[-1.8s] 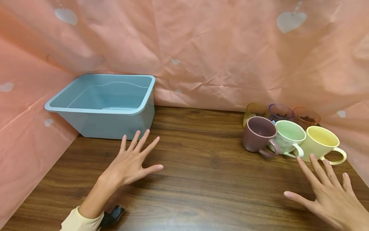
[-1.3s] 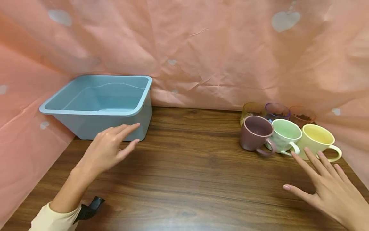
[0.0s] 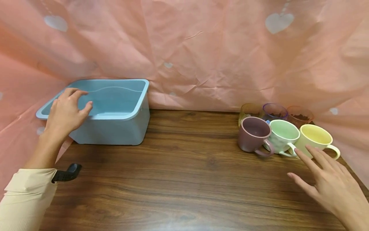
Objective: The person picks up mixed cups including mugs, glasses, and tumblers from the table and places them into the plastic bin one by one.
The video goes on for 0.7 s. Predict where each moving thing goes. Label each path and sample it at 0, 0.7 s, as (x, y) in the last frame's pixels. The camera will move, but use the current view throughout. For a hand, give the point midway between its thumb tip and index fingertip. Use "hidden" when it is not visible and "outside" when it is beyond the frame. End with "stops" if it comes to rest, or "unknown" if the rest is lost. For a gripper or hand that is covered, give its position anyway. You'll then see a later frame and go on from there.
left hand: (93, 97) (80, 95)

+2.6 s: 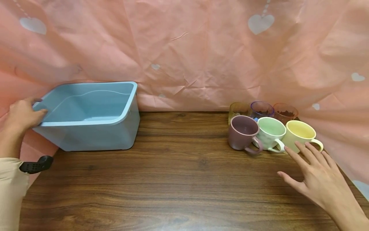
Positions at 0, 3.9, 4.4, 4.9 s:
light blue plastic bin: (88, 116) (105, 124) (108, 125) (111, 126)
left hand: (43, 104) (63, 111) unknown
right hand: (284, 159) (284, 152) (285, 152) (283, 149)

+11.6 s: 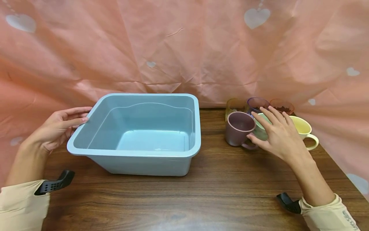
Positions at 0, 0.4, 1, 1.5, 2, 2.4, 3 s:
light blue plastic bin: (139, 133) (143, 133) (148, 135) (153, 136) (158, 136) (164, 137) (169, 139)
left hand: (94, 116) (98, 115) (104, 116) (107, 116) (111, 115) (116, 115) (121, 116)

